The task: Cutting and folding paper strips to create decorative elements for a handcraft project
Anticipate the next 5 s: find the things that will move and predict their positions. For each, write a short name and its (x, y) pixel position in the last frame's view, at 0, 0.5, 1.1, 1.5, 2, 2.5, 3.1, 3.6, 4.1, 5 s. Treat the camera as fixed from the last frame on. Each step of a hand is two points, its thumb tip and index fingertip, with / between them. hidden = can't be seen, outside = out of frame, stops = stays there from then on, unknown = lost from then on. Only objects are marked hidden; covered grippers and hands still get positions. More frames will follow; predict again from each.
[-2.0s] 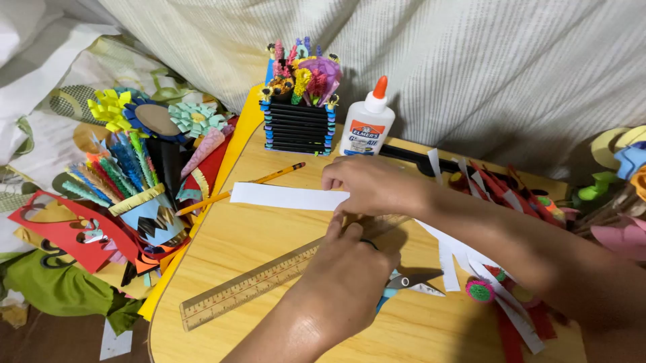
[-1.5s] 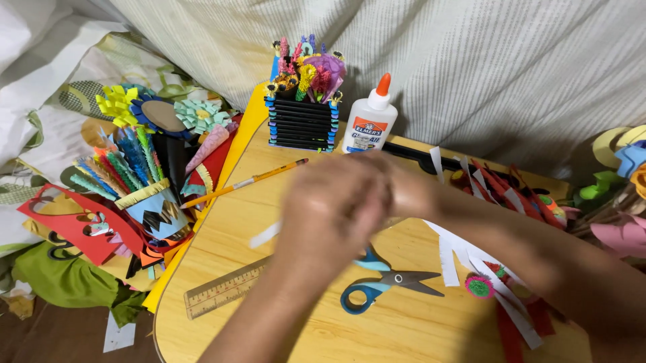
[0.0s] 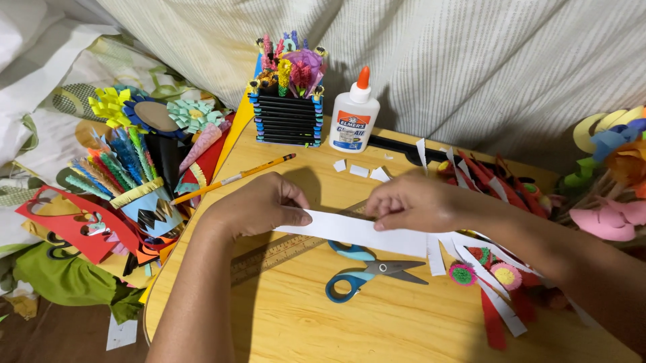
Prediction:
long white paper strip: (348, 230) (339, 208) (337, 201) (328, 196) (311, 195) (313, 194) (313, 199) stops
left hand: (307, 220)/(310, 213) (294, 203)/(299, 201) (298, 199)/(298, 197) (289, 201)/(292, 193) (283, 201)/(284, 189) (274, 197)/(278, 188) (267, 198)/(276, 198) (267, 203)/(277, 198) (268, 207)/(276, 203) (271, 208)/(274, 205)
right hand: (379, 228)/(369, 219) (361, 210)/(360, 203) (359, 189)/(354, 187) (369, 197)/(368, 190) (338, 197)/(336, 193) (342, 196)/(330, 185) (347, 194)/(327, 191) (348, 194)/(328, 196) (356, 198)/(328, 203) (355, 197)/(333, 205)

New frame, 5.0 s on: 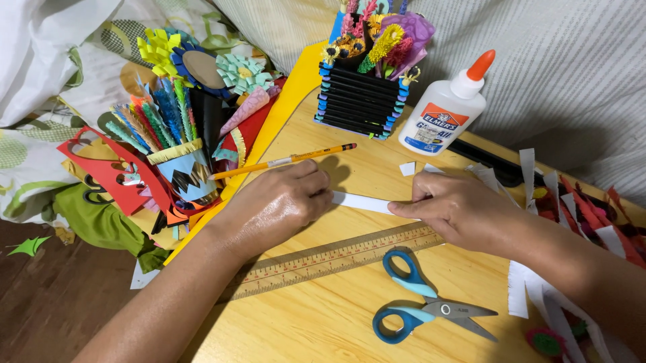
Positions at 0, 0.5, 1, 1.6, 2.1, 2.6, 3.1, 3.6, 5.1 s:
long white paper strip: (371, 204) (371, 205) (371, 206) (370, 206) (372, 206) (372, 205) (371, 207) (388, 212) (385, 211)
left hand: (323, 203)/(327, 201) (326, 204)/(327, 201) (324, 200)/(327, 202) (317, 200)/(323, 203) (322, 202)/(323, 205) (301, 194)/(320, 198) (331, 227)/(351, 200) (351, 237)/(366, 205) (351, 236)/(365, 204)
right hand: (423, 208)/(393, 212) (421, 207)/(394, 212) (417, 209)/(395, 214) (416, 208)/(395, 213) (415, 208)/(396, 215) (415, 210)/(394, 215) (408, 208)/(385, 210) (414, 213)/(402, 207) (419, 217)/(406, 216)

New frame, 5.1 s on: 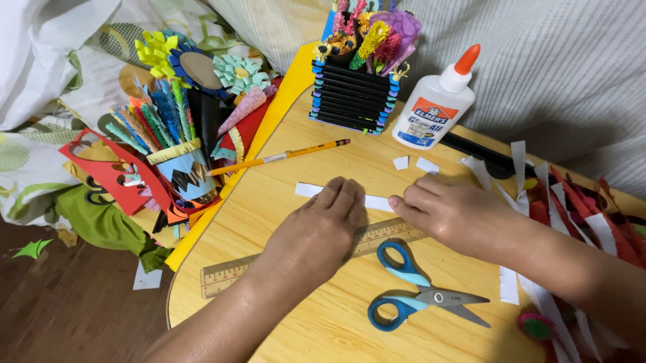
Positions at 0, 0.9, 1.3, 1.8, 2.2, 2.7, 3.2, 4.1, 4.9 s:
long white paper strip: (378, 203) (363, 200) (362, 199) (362, 198) (361, 199) (362, 199) (367, 200) (355, 198) (362, 200)
left hand: (345, 227)/(359, 196) (341, 219)/(346, 199) (336, 220)/(345, 200) (334, 223)/(344, 199) (332, 222)/(344, 200) (344, 227)/(347, 200) (349, 222)/(353, 204) (335, 219)/(341, 210) (335, 224)/(351, 199)
right hand: (411, 207)/(399, 206) (395, 195)/(384, 198) (394, 193)/(379, 197) (394, 199)/(383, 204) (391, 202)/(386, 206) (386, 200)/(389, 208) (401, 201)/(380, 195) (399, 205)/(384, 196) (405, 196)/(384, 203)

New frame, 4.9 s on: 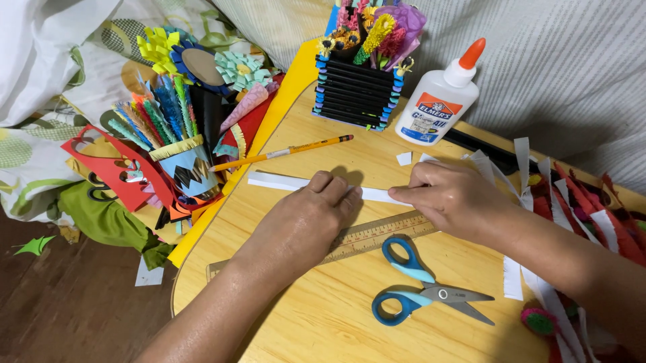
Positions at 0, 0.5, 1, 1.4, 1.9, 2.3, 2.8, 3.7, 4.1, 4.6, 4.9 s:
long white paper strip: (367, 194) (369, 195) (369, 195) (363, 195) (374, 196) (375, 197) (374, 196) (374, 196) (321, 188) stops
left hand: (341, 217)/(357, 193) (341, 217)/(357, 194) (340, 218)/(357, 195) (349, 213)/(351, 199) (363, 215)/(363, 201) (357, 218)/(363, 201) (353, 220)/(362, 201) (353, 217)/(362, 200) (364, 223)/(367, 211) (361, 221)/(374, 199) (361, 223)/(382, 197)
right hand: (411, 190)/(390, 197) (413, 190)/(391, 199) (409, 190)/(396, 202) (388, 192)/(390, 202) (398, 190)/(385, 194) (405, 190)/(385, 194) (405, 191)/(392, 197) (403, 196)/(396, 201) (400, 198)/(397, 202) (416, 198)/(408, 199) (413, 196)/(406, 200)

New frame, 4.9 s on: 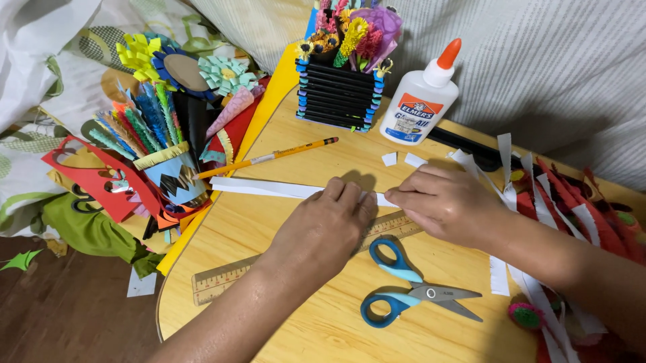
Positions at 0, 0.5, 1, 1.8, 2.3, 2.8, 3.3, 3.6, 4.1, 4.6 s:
long white paper strip: (308, 192) (308, 192) (307, 191) (306, 192) (307, 191) (358, 202) (421, 223) (451, 202) (446, 173) (593, 286)
left hand: (348, 225)/(368, 199) (343, 227)/(368, 200) (344, 227)/(369, 200) (346, 228)/(367, 199) (348, 228)/(368, 201) (344, 203)/(347, 189) (421, 224)/(424, 219) (387, 197)/(378, 199) (322, 164)/(333, 163) (479, 257)/(470, 241)
right hand: (398, 197)/(392, 201) (400, 200)/(398, 204) (402, 202)/(399, 206) (403, 201)/(397, 206) (417, 195)/(396, 208) (433, 208)/(399, 211) (427, 225)/(438, 225) (535, 219)/(562, 236) (612, 293)/(599, 304) (481, 214)/(409, 198)

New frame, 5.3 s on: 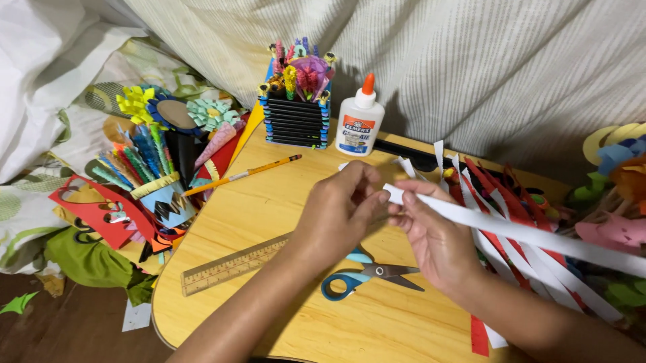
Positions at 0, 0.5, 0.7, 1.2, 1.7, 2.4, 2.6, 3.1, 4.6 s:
long white paper strip: (515, 232) (517, 214) (519, 211) (529, 213) (538, 218) (517, 211) (516, 211) stops
blue-handled scissors: (373, 270) (367, 270) (370, 264) (387, 166) (392, 209) (394, 216) (394, 215) (370, 194) (393, 220)
left hand: (385, 198)/(377, 183) (338, 287)/(347, 265) (333, 276)/(343, 267) (403, 205)/(390, 173) (389, 246)/(393, 220) (386, 250)/(393, 218) (386, 249)/(395, 216) (392, 228)/(386, 207) (390, 257)/(392, 242)
right hand: (412, 195)/(397, 184) (417, 183)/(413, 174) (425, 181)/(420, 171) (428, 181)/(428, 167) (421, 187)/(431, 177) (416, 193)/(427, 184) (416, 194)/(427, 187) (415, 194)/(422, 182) (418, 193)/(428, 185)

